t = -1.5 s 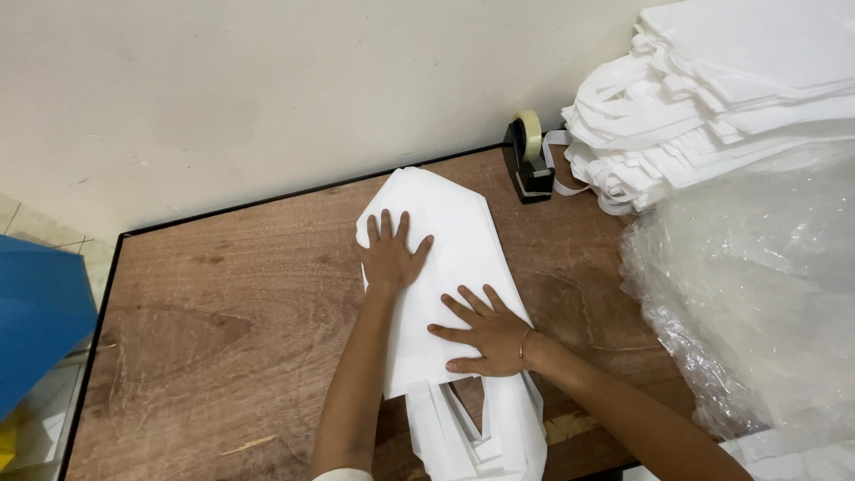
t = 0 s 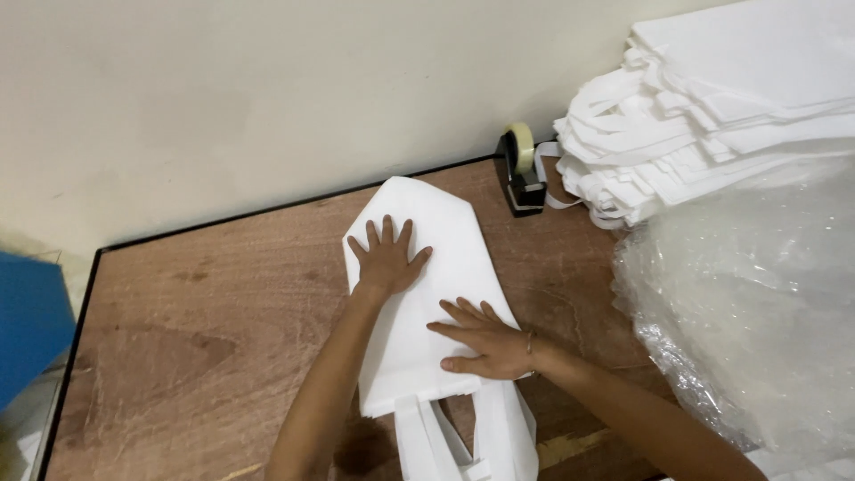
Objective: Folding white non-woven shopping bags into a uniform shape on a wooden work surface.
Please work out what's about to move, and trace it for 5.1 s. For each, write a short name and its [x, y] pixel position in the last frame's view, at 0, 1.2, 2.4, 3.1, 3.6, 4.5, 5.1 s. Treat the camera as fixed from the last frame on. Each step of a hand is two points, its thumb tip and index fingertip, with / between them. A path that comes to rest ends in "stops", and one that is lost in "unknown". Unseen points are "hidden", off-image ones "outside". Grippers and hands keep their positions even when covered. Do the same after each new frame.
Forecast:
white non-woven bag: [761, 56] [830, 48] [423, 204] [424, 299] stops
left hand: [429, 246]/[408, 225] [692, 129]/[706, 127] [336, 172]/[310, 158] [370, 272]/[349, 251] [376, 276]/[342, 256] [385, 266]/[342, 252] [383, 251]/[343, 226]
right hand: [438, 364]/[431, 328] [762, 146]/[758, 124] [598, 313]/[479, 318] [491, 480]/[472, 435] outside/[497, 444] [468, 262]/[484, 244] [453, 282]/[469, 240]

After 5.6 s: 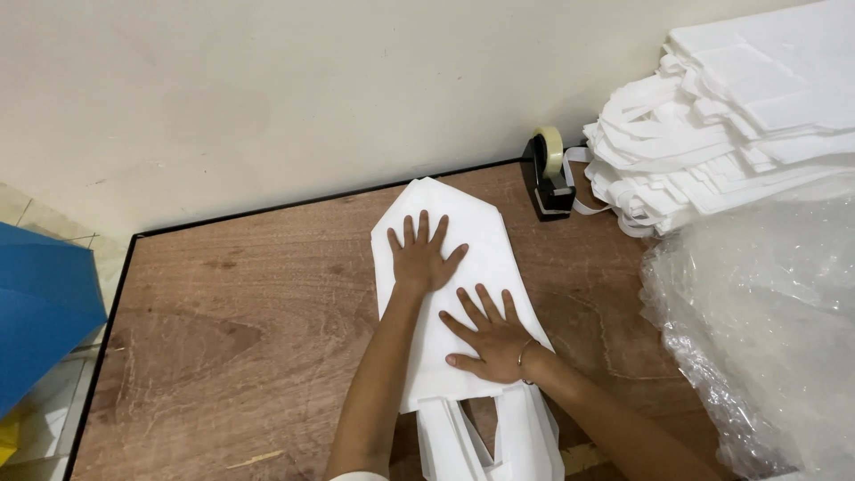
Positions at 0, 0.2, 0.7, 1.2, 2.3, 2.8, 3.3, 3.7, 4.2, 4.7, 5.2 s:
white non-woven bag: [782, 69] [782, 69] [782, 69] [782, 69] [793, 101] [520, 159] [441, 251] [444, 279] [452, 286] stops
left hand: [466, 244]/[445, 220] [466, 244]/[441, 215] [564, 209]/[560, 168] [755, 167]/[790, 126] [678, 145]/[699, 102] [444, 178]/[440, 150] [389, 262]/[382, 250] [388, 282]/[376, 255] [400, 297]/[377, 269] [426, 262]/[410, 231] [452, 246]/[436, 219]
right hand: [445, 357]/[443, 317] [455, 372]/[444, 334] [652, 211]/[659, 178] [778, 149]/[806, 92] [838, 93]/[812, 106] [620, 153]/[658, 97] [516, 332]/[483, 336] [528, 434]/[530, 351] [533, 470]/[515, 425] [464, 324]/[468, 283] [437, 335]/[436, 289]

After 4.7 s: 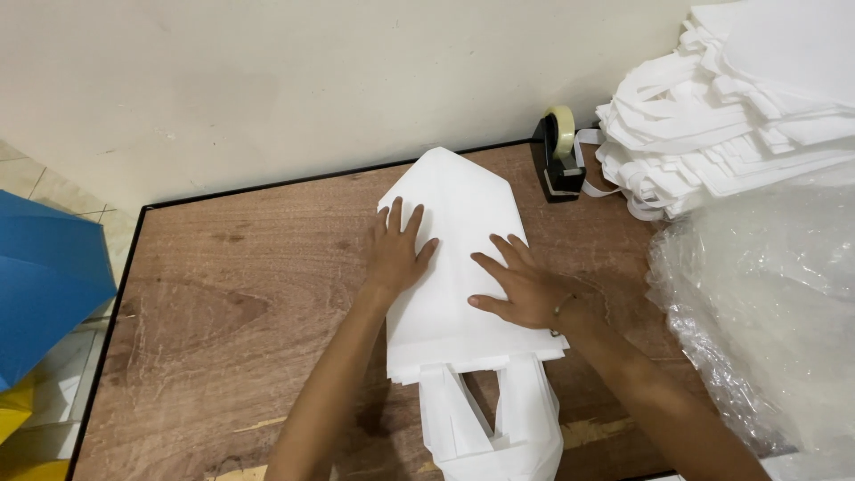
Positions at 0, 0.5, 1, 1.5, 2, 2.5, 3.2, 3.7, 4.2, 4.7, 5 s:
white non-woven bag: [791, 51] [791, 51] [791, 51] [791, 51] [791, 51] [791, 51] [791, 51] outside outside [647, 139] [463, 175]
left hand: [435, 238]/[419, 207] [462, 223]/[445, 197] [473, 226]/[453, 196] [473, 225]/[451, 196] [472, 224]/[448, 197] [466, 228]/[452, 207] [556, 181]/[547, 148] [748, 170]/[769, 125] [753, 71]/[675, 3] [530, 66]/[527, 32] [373, 147]/[364, 139]
right hand: [472, 299]/[476, 260] [444, 309]/[444, 265] [460, 369]/[446, 323] [465, 410]/[444, 355] [476, 454]/[454, 377] [460, 309]/[463, 265] [646, 182]/[649, 149] [835, 131]/[835, 99] outside outside [628, 198]/[586, 218]

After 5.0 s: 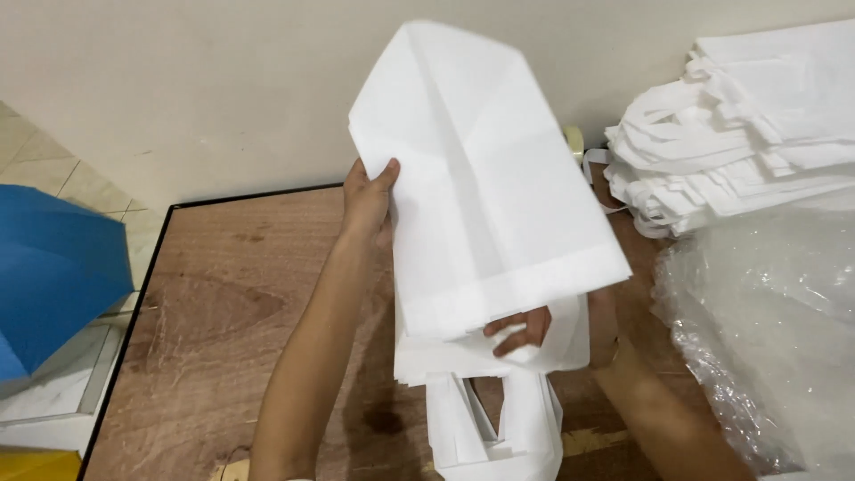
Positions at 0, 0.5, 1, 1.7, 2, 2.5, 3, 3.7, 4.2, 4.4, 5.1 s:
white non-woven bag: [481, 187] [470, 273] [467, 281] [471, 279] [471, 281] [479, 262] stops
white non-woven bag: [791, 80] [791, 80] [791, 80] [791, 80] [791, 80] [791, 80] [791, 80] [791, 80] [817, 97] [827, 99] outside
left hand: [397, 157]/[388, 150] [406, 238]/[397, 231] [409, 254]/[396, 236] [421, 243]/[392, 232] [428, 247]/[387, 224] [488, 250]/[471, 218] [486, 251]/[470, 219] [789, 180]/[826, 149] [783, 183]/[792, 161] [759, 181]/[774, 172] outside
right hand: [637, 214]/[596, 233] [554, 395]/[594, 325] [534, 461]/[518, 438] [527, 283]/[549, 262] [517, 282]/[545, 248] [462, 361]/[456, 317] [502, 363]/[484, 339] [832, 184]/[842, 168] [834, 179]/[852, 163] outside outside

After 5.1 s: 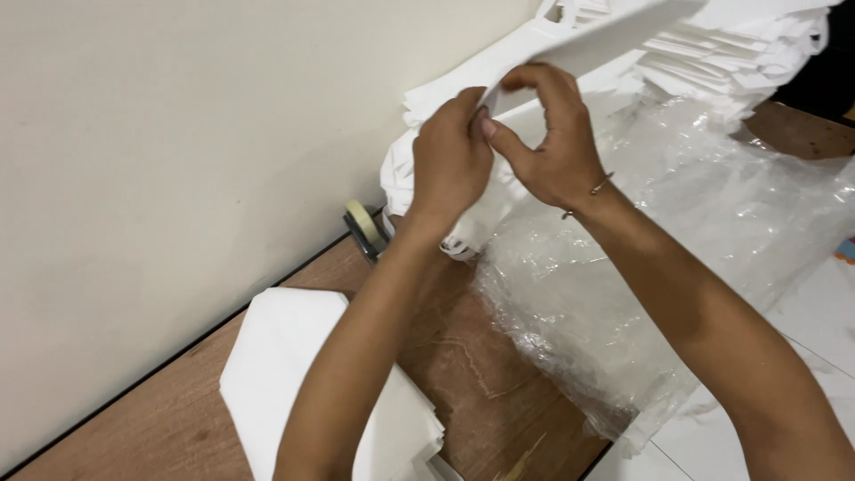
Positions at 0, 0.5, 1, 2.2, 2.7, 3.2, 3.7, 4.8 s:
white non-woven bag: [568, 56] [393, 241] [268, 321] [326, 386] stops
white non-woven bag: hidden [486, 98] [486, 98] [486, 98] [486, 98] [486, 98] [486, 98] [521, 87]
left hand: [479, 116]/[495, 103] [306, 251]/[306, 220] [151, 341]/[126, 319] [252, 404]/[223, 386] [280, 376]/[248, 361] [300, 355]/[279, 332] [319, 313]/[290, 285] [518, 177]/[517, 148]
right hand: [489, 121]/[503, 87] [442, 204]/[443, 173] [392, 277]/[321, 306] outside [336, 421]/[330, 370] [331, 480]/[324, 417] [366, 356]/[359, 323] [546, 153]/[531, 132]

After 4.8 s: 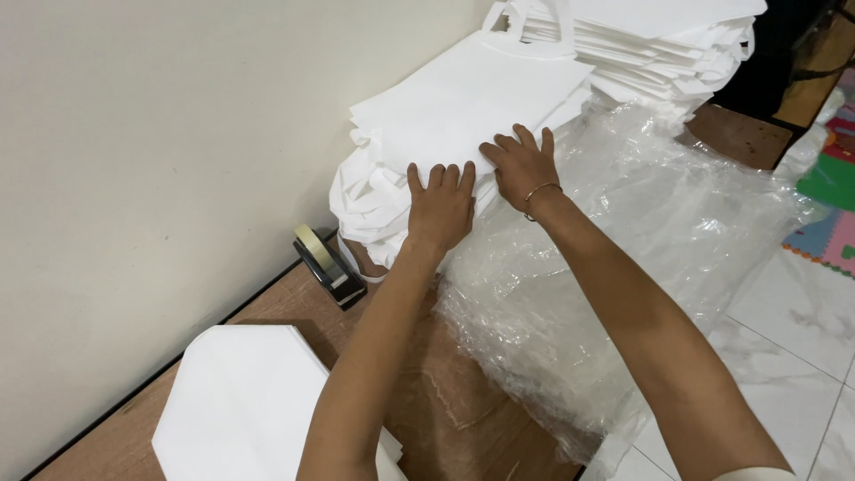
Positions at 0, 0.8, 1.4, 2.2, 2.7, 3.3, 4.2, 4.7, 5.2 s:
white non-woven bag: [468, 107] [302, 286] outside outside outside outside [240, 480] [253, 477] [251, 478]
left hand: [472, 199]/[470, 168] [307, 251]/[280, 206] [40, 419]/[46, 405] [183, 455]/[153, 448] [196, 423]/[152, 407] [237, 365]/[219, 351] [230, 372]/[194, 344] [242, 371]/[234, 369] [231, 375]/[224, 366]
right hand: [500, 170]/[483, 149] [454, 182]/[447, 165] [375, 478]/outside outside outside/[295, 450] [225, 343]/[228, 325] [259, 347]/[256, 345] [234, 335]/[241, 321] [246, 337]/[240, 324]

